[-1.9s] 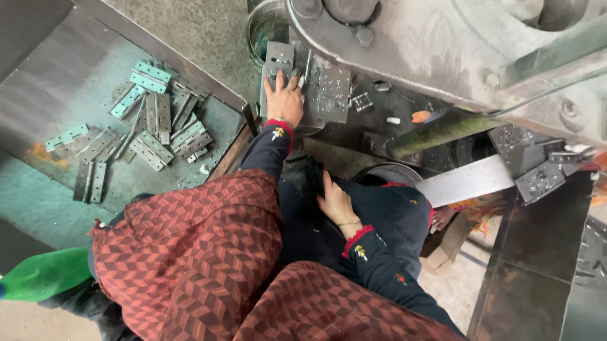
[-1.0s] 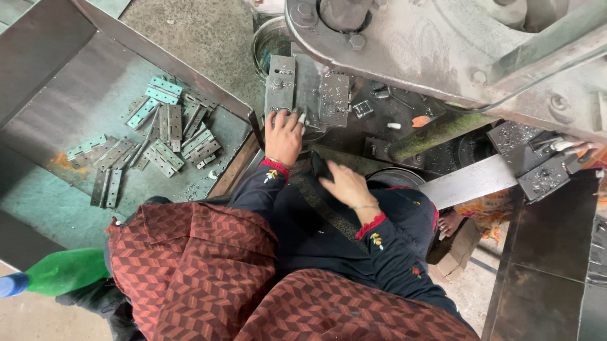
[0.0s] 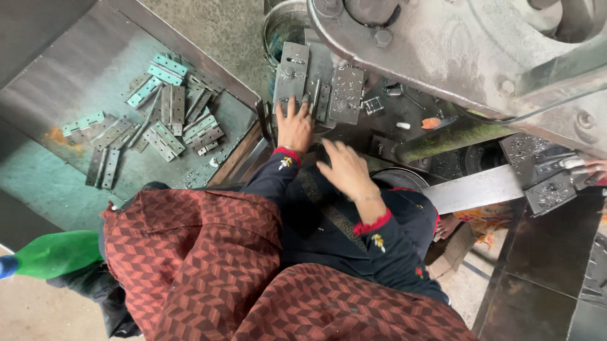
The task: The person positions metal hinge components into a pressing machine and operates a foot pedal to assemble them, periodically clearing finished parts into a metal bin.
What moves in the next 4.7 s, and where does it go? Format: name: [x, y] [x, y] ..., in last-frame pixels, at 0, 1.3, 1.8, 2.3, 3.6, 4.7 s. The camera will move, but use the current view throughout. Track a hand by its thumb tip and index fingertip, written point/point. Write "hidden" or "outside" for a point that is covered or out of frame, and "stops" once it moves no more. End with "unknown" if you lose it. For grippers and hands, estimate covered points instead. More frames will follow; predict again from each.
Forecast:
steel butt hinge: [318, 100] [317, 81] [317, 79] [317, 76] [315, 64] [315, 64]
steel butt hinge: [203, 134] [203, 134] [203, 134] [203, 134] [189, 126] [306, 90]
black cloth-wrapped lever handle: [321, 161] [318, 174] [317, 172] [316, 180] [306, 168] [325, 163]
left hand: [309, 121]/[308, 112] [310, 104]/[308, 94] [308, 102]/[309, 89] [307, 100]/[307, 92] [213, 131]/[200, 119] [296, 94]/[300, 72]
right hand: [320, 165]/[325, 141] [325, 196]/[332, 168] [325, 193]/[331, 164] [323, 199]/[330, 172] [320, 184]/[329, 155] [325, 183]/[334, 155]

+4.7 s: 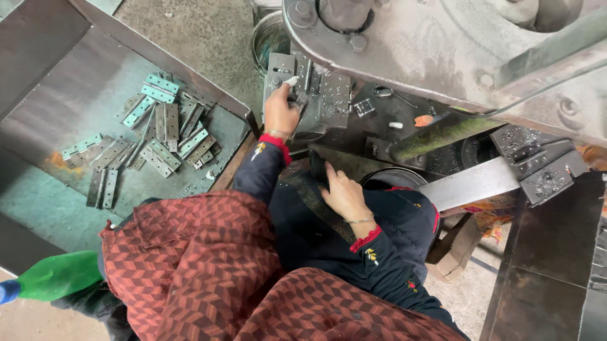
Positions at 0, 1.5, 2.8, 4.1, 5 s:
steel butt hinge: [298, 99] [304, 92] [304, 87] [306, 95] [302, 132]
black cloth-wrapped lever handle: [319, 168] [316, 179] [316, 183] [316, 176] [317, 172]
left hand: [288, 103]/[290, 82] [301, 116]/[300, 101] [298, 114]/[298, 101] [297, 125]/[297, 111] [293, 148]/[295, 137]
right hand: [322, 189]/[329, 160] [320, 197]/[326, 169] [319, 203]/[326, 175] [316, 198]/[327, 168] [313, 189]/[324, 166]

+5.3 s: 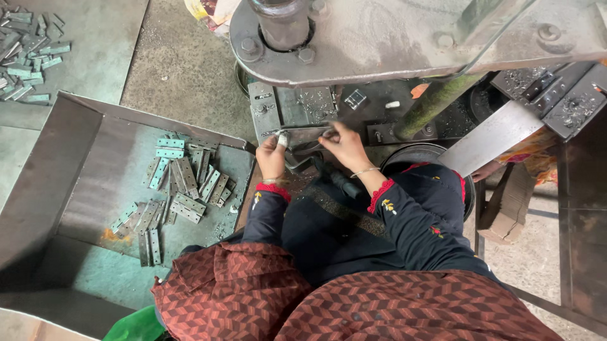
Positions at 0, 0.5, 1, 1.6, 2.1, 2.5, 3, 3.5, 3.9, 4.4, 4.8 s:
steel butt hinge: [302, 132] [295, 118] [288, 118] [300, 109] [301, 110] [296, 109] [289, 106] [292, 105] [295, 102] [294, 102] [289, 84]
black cloth-wrapped lever handle: [340, 180] [340, 180] [322, 180] [356, 171] [347, 168] [341, 169] [328, 179] [334, 183] [334, 181] [331, 177] [334, 174]
left hand: [284, 137]/[283, 132] [299, 145]/[290, 130] [295, 142]/[287, 134] [299, 133]/[295, 122] [298, 136]/[294, 127] [299, 139]/[293, 130] [291, 134]/[285, 118] [293, 133]/[287, 115] [293, 122]/[289, 112] [296, 121]/[291, 109] [279, 130]/[269, 111]
right hand: [320, 143]/[325, 124] [312, 142]/[310, 134] [337, 196]/[332, 170] [358, 195]/[355, 173] [353, 190]/[352, 171] [350, 188]/[348, 169] [338, 195]/[336, 167] [343, 200]/[342, 172] [340, 198]/[340, 169] [342, 195]/[339, 165] [343, 194]/[340, 162]

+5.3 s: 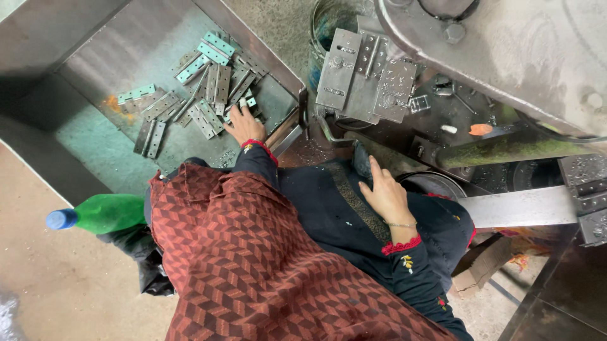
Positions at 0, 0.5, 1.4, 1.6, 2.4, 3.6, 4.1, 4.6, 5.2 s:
steel butt hinge: [241, 104] [248, 102] [257, 109] [253, 105] [373, 104] [373, 82] stops
black cloth-wrapped lever handle: [362, 159] [364, 157] [382, 163] [397, 164] [412, 167] [391, 168] [390, 165] [392, 158] [406, 174]
left hand: [255, 121]/[243, 103] [261, 122]/[248, 103] [263, 120]/[258, 103] [255, 107]/[248, 98] [363, 139]/[368, 117] [360, 104]/[360, 92] [359, 92]/[361, 81] stops
right hand: [361, 185]/[373, 155] [363, 185]/[375, 156] [364, 186]/[377, 157] [364, 186]/[378, 157] [365, 191]/[379, 163] [362, 194]/[376, 168] [362, 192]/[376, 166] [363, 187]/[377, 162] [364, 195]/[379, 168]

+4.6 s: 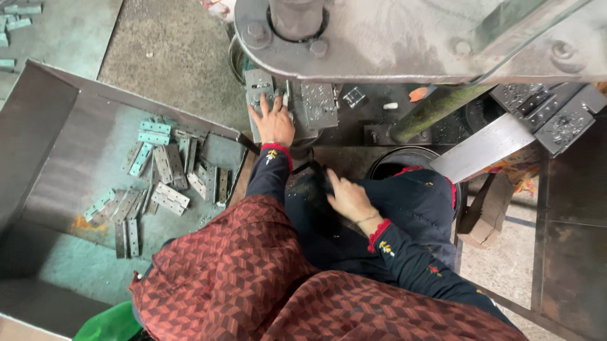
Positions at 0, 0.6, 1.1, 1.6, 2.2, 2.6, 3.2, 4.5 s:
steel butt hinge: [288, 97] [289, 98] [290, 105] [293, 126] [289, 134] [297, 134] [287, 123] [291, 113]
black cloth-wrapped lever handle: [321, 179] [340, 186] [354, 188] [356, 194] [364, 179] [330, 206] [330, 206] [426, 222]
left hand: [287, 117]/[282, 104] [286, 115]/[282, 101] [290, 126]/[285, 114] [282, 152]/[280, 138] [283, 140]/[279, 128] [271, 140]/[265, 123] [288, 145]/[282, 130] [283, 131]/[280, 118]
right hand: [330, 195]/[331, 167] [334, 202]/[336, 172] [335, 200]/[336, 170] [330, 199]/[332, 168] [326, 177]/[333, 151] [319, 145]/[320, 131] [314, 188]/[314, 165] [349, 220]/[349, 191]

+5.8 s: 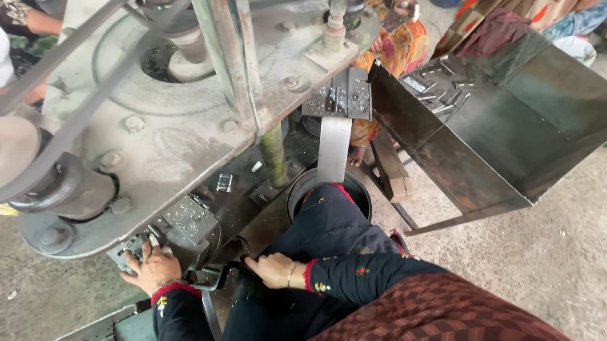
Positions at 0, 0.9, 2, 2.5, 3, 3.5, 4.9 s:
steel butt hinge: [157, 239] [130, 243] [126, 240] [143, 227] stops
steel butt hinge: outside outside outside outside outside outside [186, 257]
black cloth-wrapped lever handle: [243, 268] [185, 301] [204, 293] [213, 270] [231, 265] [239, 272] [226, 294]
left hand: [165, 253]/[152, 241] [160, 250]/[146, 240] [153, 255]/[136, 244] outside outside outside [168, 265]/[155, 252]
right hand: [265, 277]/[247, 258] [247, 277]/[230, 257] [257, 279]/[238, 257] [243, 272]/[225, 253] [245, 269]/[225, 250] [245, 267]/[228, 251] [244, 258]/[227, 244]

